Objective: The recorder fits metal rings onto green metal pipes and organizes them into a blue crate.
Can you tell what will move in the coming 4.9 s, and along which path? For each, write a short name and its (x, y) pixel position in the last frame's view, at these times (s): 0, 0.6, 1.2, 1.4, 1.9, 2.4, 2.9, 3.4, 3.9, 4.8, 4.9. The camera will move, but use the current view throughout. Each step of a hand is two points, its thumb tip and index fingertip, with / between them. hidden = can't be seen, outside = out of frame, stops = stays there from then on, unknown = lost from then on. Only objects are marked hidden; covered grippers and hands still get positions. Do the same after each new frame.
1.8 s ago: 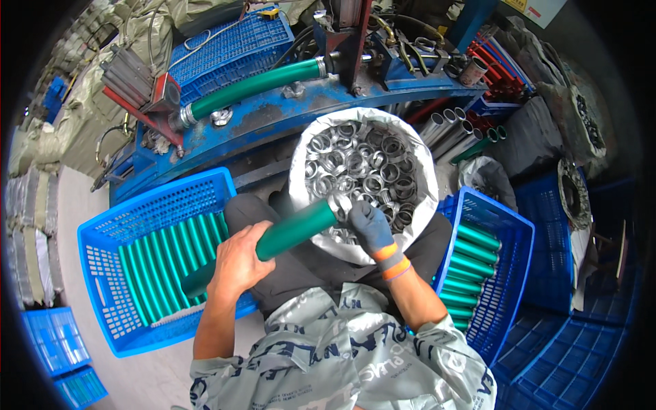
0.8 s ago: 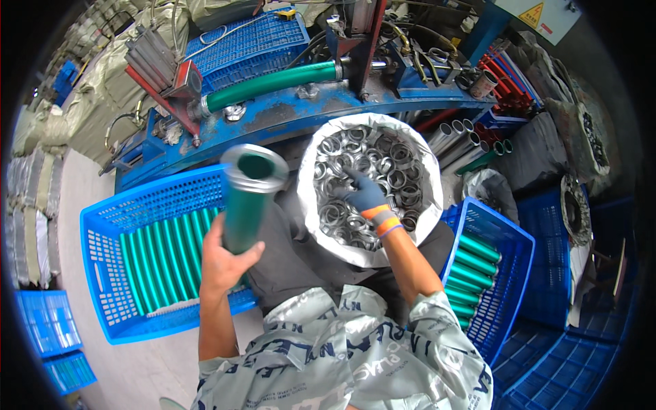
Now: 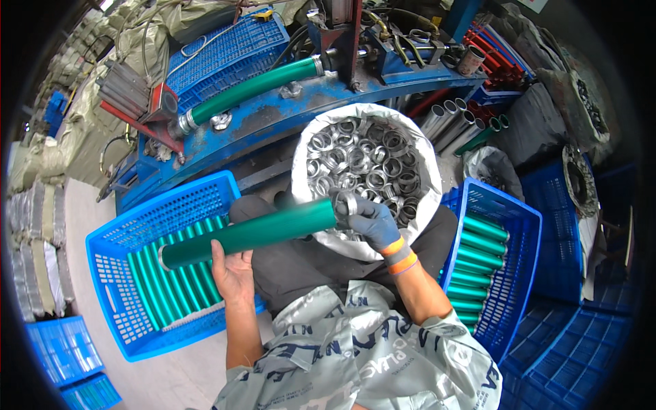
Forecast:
green metal pipe: (251, 234) (245, 232) (218, 221) (204, 220) (190, 223) (181, 207) (244, 94) (245, 89) stops
green metal pipe: (251, 87) (251, 87) (251, 87) (251, 87) (251, 87) (254, 85) (478, 122) (488, 165) (501, 188) (493, 218) (503, 224)
silver metal ring: (164, 257) (158, 261) (153, 266) (155, 268) (152, 274) (137, 258) (169, 131) (180, 124) (194, 120) stops
silver metal ring: (344, 207) (328, 203) (283, 178) (261, 172) (224, 170) (226, 149) (325, 63) (315, 64) (316, 65) hidden hidden
left hand: (213, 244)/(220, 231) (213, 244)/(218, 231) (189, 242)/(198, 226) (180, 241)/(191, 226) (165, 244)/(177, 230) (162, 229)/(171, 215) (235, 96)/(234, 99) (239, 86)/(244, 94) (230, 145)/(232, 145) (249, 183)/(243, 178) (264, 179)/(258, 174)
right hand: (347, 220)/(338, 205) (331, 223)/(328, 191) (287, 200)/(284, 170) (262, 192)/(259, 163) (231, 171)/(226, 145) (284, 85)/(286, 63) (435, 171)/(435, 146) (457, 215)/(445, 186) (482, 230)/(479, 223) (489, 206)/(479, 214) (494, 212)/(488, 220)

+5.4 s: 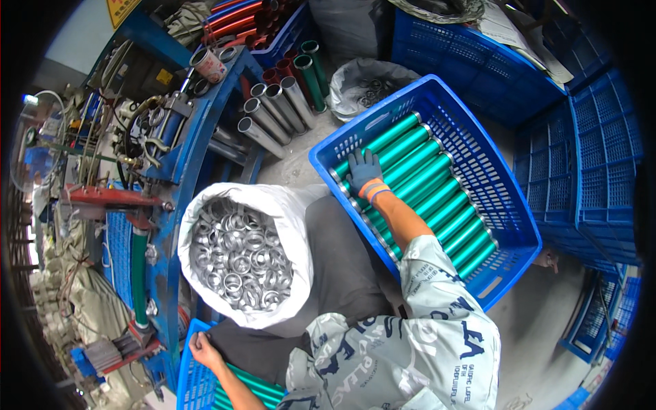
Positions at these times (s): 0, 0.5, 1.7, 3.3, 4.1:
bunch of green metal pipes: (249, 393) (249, 393) (249, 393) (254, 386) (252, 371)
left hand: (201, 333)/(196, 332) (230, 381)/(227, 385) (273, 406)/(287, 400) outside (238, 388)/(245, 384)
right hand: (349, 176)/(351, 155) (310, 171)/(302, 150) (257, 280)/(248, 270) (265, 273)/(251, 267) (263, 278)/(248, 268)

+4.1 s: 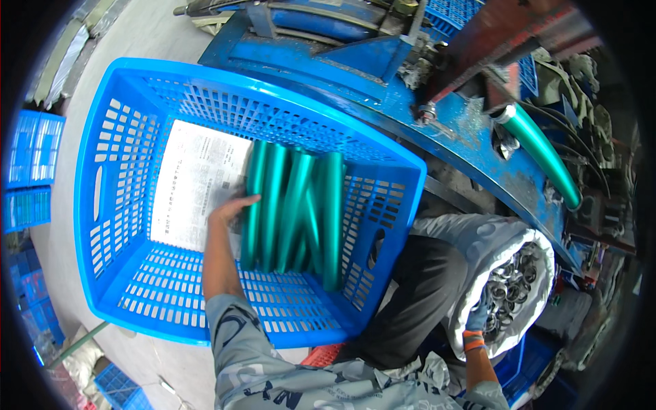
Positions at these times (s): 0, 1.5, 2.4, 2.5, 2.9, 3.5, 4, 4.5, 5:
green metal pipe: hidden (514, 353) outside outside outside outside (523, 402) (533, 407) (533, 405)
bunch of green metal pipes: (293, 210) (310, 234) stops
silver metal ring: hidden hidden (518, 361) (513, 360) (512, 358) (540, 339) (578, 365) (484, 405) (480, 397)
left hand: (266, 195)/(257, 188) (490, 316)/(510, 307) (474, 384)/(496, 366) (470, 385)/(493, 369) (468, 379)/(489, 363) (481, 395)/(497, 371) (507, 378)/(510, 342) (495, 373)/(496, 353) (492, 366)/(496, 343)
right hand: (477, 304)/(489, 290) (470, 334)/(473, 326) (520, 374)/(525, 344) (513, 370)/(522, 345) (507, 367)/(519, 347) (467, 330)/(469, 321) (499, 339)/(496, 326) (506, 370)/(520, 344) (510, 365)/(524, 343)

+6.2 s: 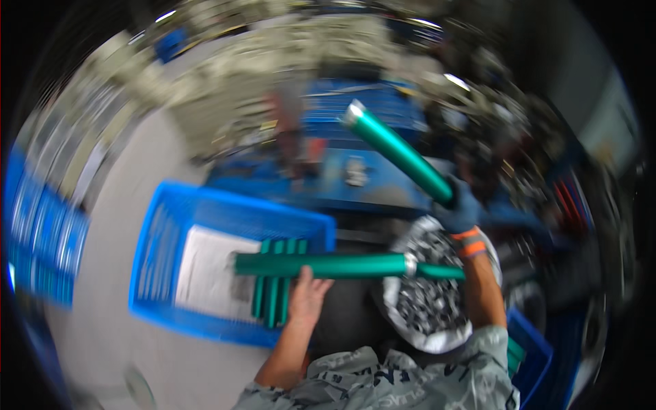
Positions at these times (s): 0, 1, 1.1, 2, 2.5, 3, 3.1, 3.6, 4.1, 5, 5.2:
green metal pipe: (400, 155) (537, 311) (536, 307) (475, 400) (495, 384) (489, 385) stops
green metal pipe: (322, 265) (399, 165) (401, 166) stops
green metal pipe: (418, 270) (418, 270) (418, 270) (425, 268) (421, 268) (375, 269) (363, 278) (358, 292) (364, 295) (364, 312) (362, 312)
silver metal ring: (353, 114) (581, 258) (580, 251) outside hidden hidden hidden hidden hidden hidden hidden
silver metal ring: hidden (471, 364) (471, 365) (451, 385) hidden hidden hidden hidden hidden hidden hidden
silver metal ring: (233, 263) (334, 156) (336, 158) hidden hidden (342, 161) stops
silver metal ring: (411, 265) (458, 174) (458, 176) hidden hidden (459, 179) stops
left hand: (307, 266)/(320, 261) (392, 156)/(393, 167) (393, 157)/(394, 168) (429, 275)/(430, 257) (424, 283)/(441, 265) (383, 292)/(393, 264) (373, 300)/(381, 272) (373, 311)/(376, 281) (376, 310)/(380, 284) (370, 325)/(389, 304) (367, 327)/(387, 306)
right hand: (440, 203)/(454, 179) (483, 354)/(499, 341) (485, 353)/(501, 339) (474, 397)/(461, 401) (499, 365)/(494, 367) (416, 303)/(428, 281) (417, 293)/(425, 273) (418, 298)/(421, 295) (450, 319)/(444, 308) (436, 336)/(450, 305) (438, 330)/(445, 304)

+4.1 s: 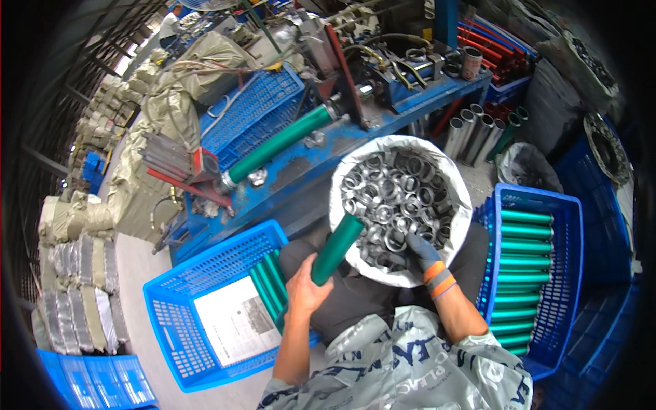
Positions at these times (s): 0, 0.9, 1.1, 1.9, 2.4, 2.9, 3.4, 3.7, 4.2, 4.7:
green metal pipe: (321, 271) (319, 289) (317, 290) (319, 284) (286, 285) (287, 293) (281, 288) (284, 293) (302, 289) (297, 284)
silver metal ring: hidden (391, 248) (387, 255) (369, 241) (246, 236) (245, 249) (231, 243) (203, 269) (223, 278) (220, 277)
left hand: (330, 279)/(316, 255) (318, 300)/(320, 271) (319, 303)/(321, 273) (322, 296)/(316, 269) (222, 256)/(237, 220) (226, 251)/(234, 233) (241, 266)/(258, 233) (267, 281)/(282, 274) (263, 283)/(282, 276) (258, 280)/(276, 272)
right hand: (409, 238)/(398, 231) (392, 269)/(387, 229) (391, 262)/(383, 231) (381, 252)/(375, 219) (361, 324)/(356, 281) (366, 330)/(360, 293) (359, 328)/(350, 295) (378, 268)/(376, 250) (391, 280)/(386, 265) (389, 257)/(391, 245)

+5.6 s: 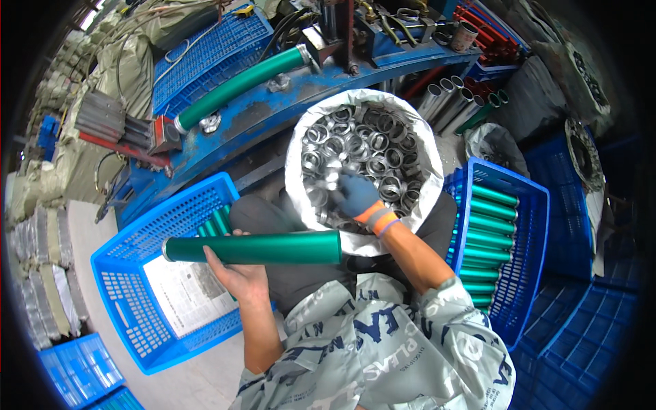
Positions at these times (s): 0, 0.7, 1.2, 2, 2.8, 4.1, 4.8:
green metal pipe: (240, 84) (240, 84) (240, 84) (240, 84) (229, 88) (509, 190) (505, 298)
green metal pipe: (252, 249) (276, 238) (271, 240) (217, 232) (176, 226) (227, 88) (234, 83)
silver metal ring: (179, 125) (179, 125) (179, 125) (179, 125) (171, 127) (564, 92) (558, 291)
silver metal ring: (304, 54) (304, 54) (304, 54) (304, 54) (295, 53) (428, 270) (450, 305)
silver metal ring: (167, 249) (180, 260) (167, 265) (151, 271) (130, 279) (163, 127) (178, 123)
silver metal ring: (333, 178) (379, 213) (365, 213) (301, 186) (219, 170) (295, 50) (293, 50)
left hand: (207, 249)/(227, 237) (233, 244)/(242, 230) (235, 244)/(240, 229) (202, 243)/(207, 225) (175, 247)/(179, 230) (228, 84)/(234, 91) (241, 123)/(245, 121)
right hand: (335, 194)/(340, 189) (382, 221)/(371, 208) (360, 225)/(358, 195) (313, 208)/(310, 161) (242, 89)/(239, 62) (467, 241)/(471, 212) (498, 303)/(499, 302)

